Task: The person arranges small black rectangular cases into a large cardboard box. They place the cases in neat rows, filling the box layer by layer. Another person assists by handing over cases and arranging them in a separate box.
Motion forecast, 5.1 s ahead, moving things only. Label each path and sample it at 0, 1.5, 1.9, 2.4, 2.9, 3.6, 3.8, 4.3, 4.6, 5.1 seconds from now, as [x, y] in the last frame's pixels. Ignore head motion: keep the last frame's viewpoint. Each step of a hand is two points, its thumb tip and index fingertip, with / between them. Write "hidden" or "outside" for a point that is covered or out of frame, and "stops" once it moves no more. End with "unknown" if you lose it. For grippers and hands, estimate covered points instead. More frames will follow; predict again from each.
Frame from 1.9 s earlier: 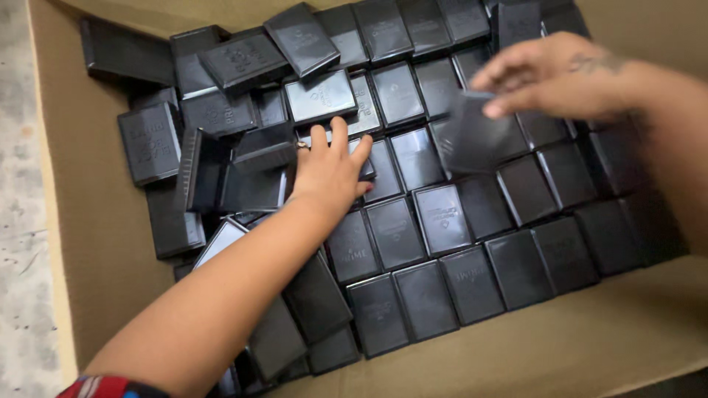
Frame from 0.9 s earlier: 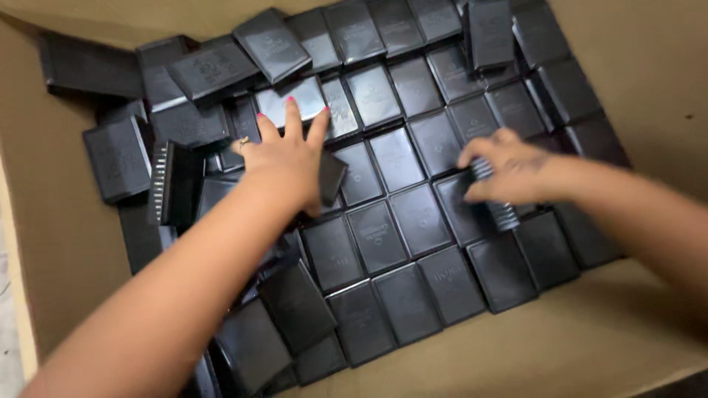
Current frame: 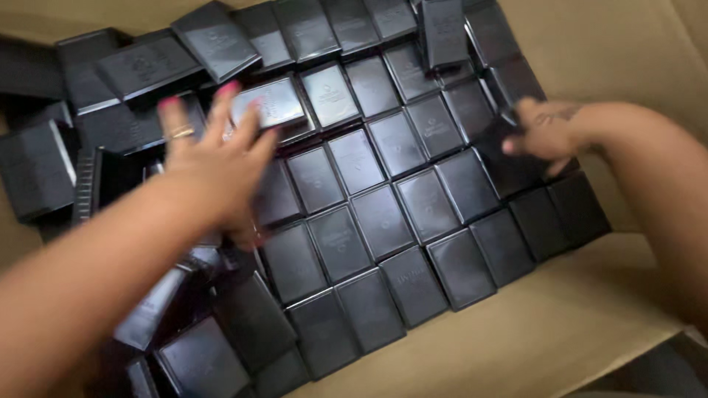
black rectangular case: [265, 108] [237, 102] [246, 103] [308, 107] hidden hidden hidden hidden hidden hidden
black rectangular case: [216, 42] [216, 42] [216, 42] [216, 42] [216, 42] [229, 51] [230, 56] [232, 57] [234, 62] [332, 51]
black rectangular case: hidden [236, 16] [236, 16] [236, 16] [236, 16] [236, 16] [236, 16] [244, 23] [246, 30] [364, 20]
black rectangular case: [305, 27] [305, 27] [305, 27] [305, 27] [305, 27] [302, 31] [305, 34] [311, 36] [315, 44] [420, 35]
left hand: [259, 247]/[280, 135] [239, 128]/[175, 31] [213, 51]/[154, 14] [290, 111]/[235, 102] [371, 203]/[338, 120] [265, 102]/[214, 4] [265, 111]/[228, 14] [248, 104]/[238, 18] [256, 110]/[239, 18] [352, 104]/[342, 1]
right hand: [493, 148]/[515, 120] [267, 132]/[226, 52] [270, 141]/[239, 60] [324, 154]/[319, 95] [371, 99]/[396, 91] [279, 16]/outside [289, 15]/[325, 8] [305, 37]/[325, 4] [310, 44]/[323, 16] [423, 33]/[426, 8]

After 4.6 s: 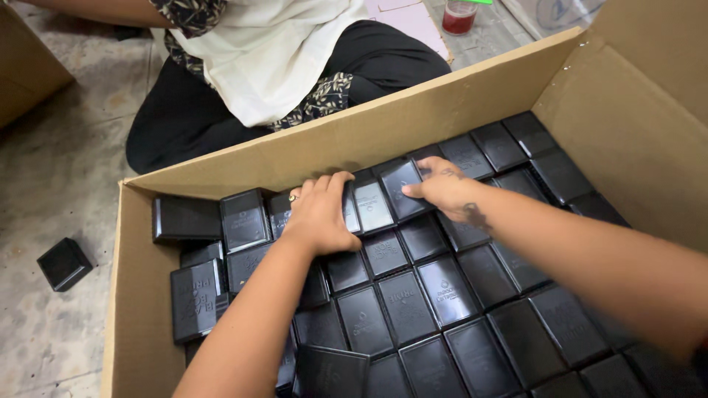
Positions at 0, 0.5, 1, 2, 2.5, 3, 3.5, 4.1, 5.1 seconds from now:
black rectangular case: [343, 210] [436, 208] [515, 199] hidden hidden hidden hidden hidden hidden
black rectangular case: [246, 265] [246, 265] [246, 265] [246, 265] [328, 282] hidden hidden hidden hidden
black rectangular case: [371, 203] [473, 202] [557, 203] hidden hidden hidden hidden hidden hidden
black rectangular case: [403, 188] [503, 182] [536, 188] hidden hidden hidden hidden hidden hidden
left hand: [355, 246]/[347, 175] [445, 247]/[436, 167] [500, 244]/[478, 160] [366, 223]/[297, 172] [360, 305]/[332, 261] [366, 274]/[313, 231] [497, 330]/[457, 274] [373, 259]/[304, 247] outside
right hand: [399, 189]/[408, 164] [501, 180]/[500, 158] [513, 194]/[529, 179] [499, 240]/[499, 202] [516, 224]/[523, 194] [515, 329]/[496, 258] [476, 269]/[462, 229] [510, 220]/[538, 186] outside/[487, 395]

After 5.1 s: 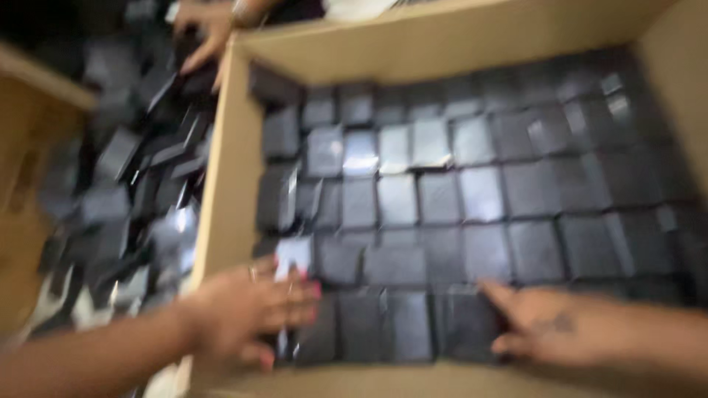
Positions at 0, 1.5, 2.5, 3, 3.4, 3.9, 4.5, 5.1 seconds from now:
black rectangular case: hidden hidden hidden [375, 234] [401, 233] hidden hidden hidden
left hand: [270, 364]/[315, 308] [247, 336]/[328, 291] [610, 353]/[554, 284] [307, 302]/[340, 224] [375, 252]/[393, 199] [704, 262]/[694, 214] outside/[624, 222] [532, 230]/[477, 174]
right hand: [497, 350]/[475, 280] [618, 265]/[637, 223] [637, 341]/[611, 309] [454, 274]/[427, 231] [423, 253]/[412, 206] [705, 271]/[700, 231] [622, 245]/[598, 202] [595, 229]/[597, 196]

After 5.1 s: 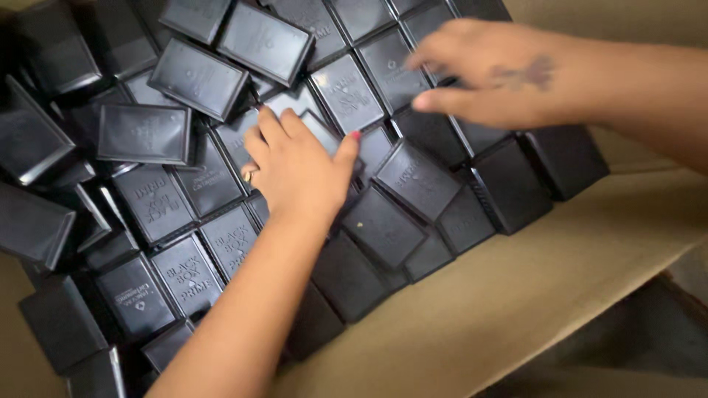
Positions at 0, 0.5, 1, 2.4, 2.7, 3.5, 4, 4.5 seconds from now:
black rectangular case: hidden hidden hidden [19, 306] [97, 321] hidden hidden hidden
left hand: [369, 140]/[283, 95] [480, 187]/[440, 113] outside/[135, 318] [66, 345]/outside [116, 368]/[63, 270] [29, 361]/[30, 293] unknown
right hand: [423, 113]/[418, 71] [455, 152]/[451, 83] [379, 145]/[348, 103] [192, 371]/[149, 378] [238, 325]/[177, 353] unknown

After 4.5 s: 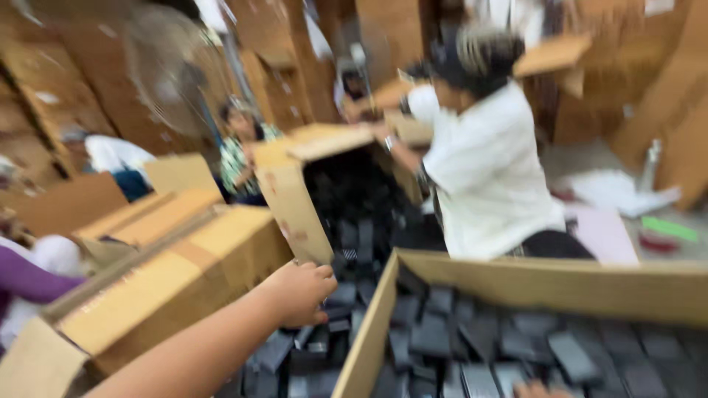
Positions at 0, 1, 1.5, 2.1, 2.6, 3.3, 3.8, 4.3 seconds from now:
black rectangular case: hidden [437, 370] outside outside outside outside outside outside
left hand: [323, 324]/[328, 293] outside outside/[414, 385] outside outside outside outside outside/[402, 395]

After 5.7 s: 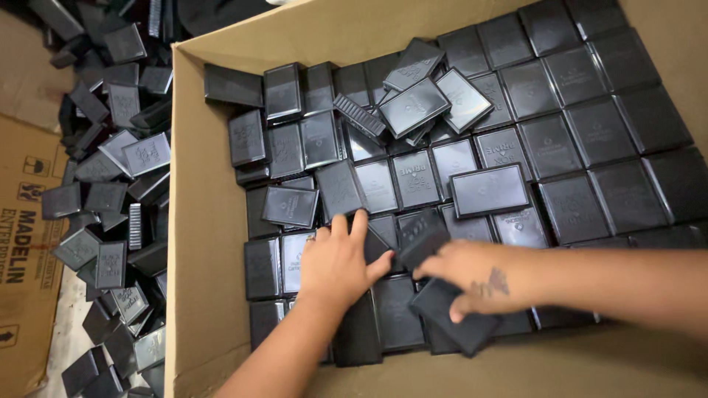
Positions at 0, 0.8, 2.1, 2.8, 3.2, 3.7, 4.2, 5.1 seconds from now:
black rectangular case: hidden hidden hidden [557, 118] [562, 199] hidden hidden hidden
left hand: [388, 254]/[356, 209] [371, 224]/[328, 187] [483, 227]/[447, 175] [328, 186]/[270, 186] [584, 200]/[513, 130] [599, 132]/[535, 128] [660, 102]/[616, 106] [239, 178]/[211, 144]
right hand: [453, 318]/[417, 275] [384, 202]/[391, 173] [500, 218]/[515, 177] [547, 159]/[547, 97] [567, 237]/[572, 171] [644, 182]/[632, 131] [647, 97]/[638, 65] [272, 173]/[264, 143]

